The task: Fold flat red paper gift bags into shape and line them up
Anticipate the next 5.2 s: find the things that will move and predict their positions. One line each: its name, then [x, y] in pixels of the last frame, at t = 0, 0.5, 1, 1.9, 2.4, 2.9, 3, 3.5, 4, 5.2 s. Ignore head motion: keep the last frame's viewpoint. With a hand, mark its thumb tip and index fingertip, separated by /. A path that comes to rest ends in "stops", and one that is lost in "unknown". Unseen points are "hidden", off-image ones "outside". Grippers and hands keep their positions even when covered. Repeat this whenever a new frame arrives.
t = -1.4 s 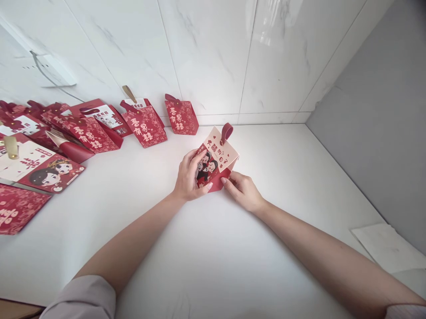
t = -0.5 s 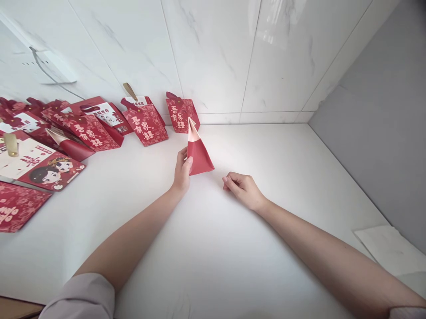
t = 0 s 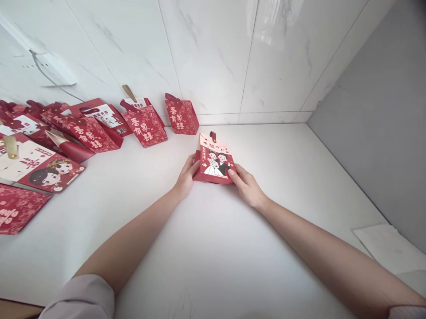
left hand: [197, 159]/[200, 152] [193, 159]/[204, 152] [199, 159]/[206, 156] [202, 171]/[208, 166] [200, 162]/[204, 174] [203, 161]/[202, 156] [204, 164]/[197, 148] [209, 171]/[191, 143] [212, 178]/[200, 145] [200, 166]/[207, 156]
right hand: [230, 169]/[225, 165] [223, 179]/[223, 158] [228, 172]/[224, 158] [231, 169]/[223, 159] [228, 173]/[222, 164] [229, 172]/[231, 158] [228, 173]/[230, 158] [225, 182]/[219, 172] [224, 186]/[216, 166] [225, 187]/[216, 172]

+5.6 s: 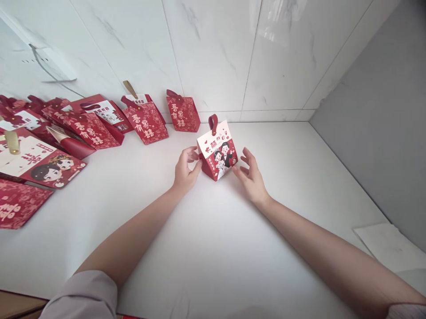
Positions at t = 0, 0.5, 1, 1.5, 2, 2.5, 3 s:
left hand: [202, 160]/[198, 150] [205, 160]/[198, 148] [200, 157]/[198, 165] [200, 157]/[197, 168] [199, 156]/[196, 168] [199, 156]/[196, 166] [197, 155]/[197, 160]
right hand: [233, 167]/[242, 148] [231, 168]/[229, 162] [235, 165]/[233, 167] [236, 165]/[233, 167] [235, 165]/[233, 168] [234, 165]/[232, 168] [233, 168]/[233, 155]

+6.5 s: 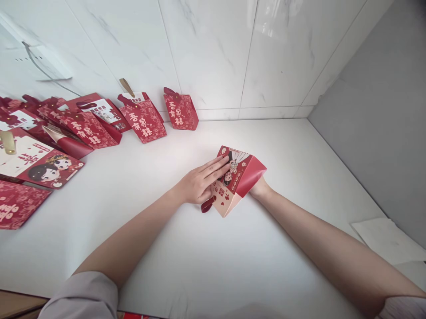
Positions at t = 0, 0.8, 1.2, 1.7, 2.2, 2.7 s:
red and cream gift bag with cartoon wedding couple: [235, 177] [237, 169] [235, 167] [233, 165] stops
left hand: [212, 187]/[230, 166] [218, 188]/[227, 164] [217, 182]/[225, 161] [217, 182]/[223, 159] stops

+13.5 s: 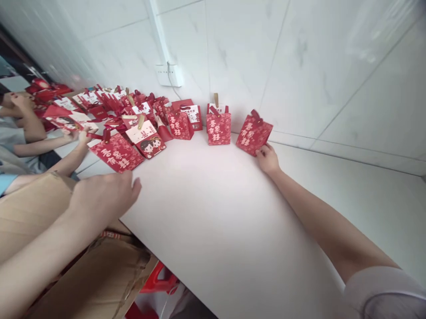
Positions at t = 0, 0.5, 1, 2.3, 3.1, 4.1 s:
red floral gift bag with red strap: [254, 136] [274, 207] [292, 176] [292, 176] [298, 175] [304, 169]
right hand: [257, 151]/[256, 152] [293, 210]/[279, 191] [306, 179]/[293, 169] [292, 188]/[292, 172] [306, 179]/[298, 169] [288, 194]/[285, 179]

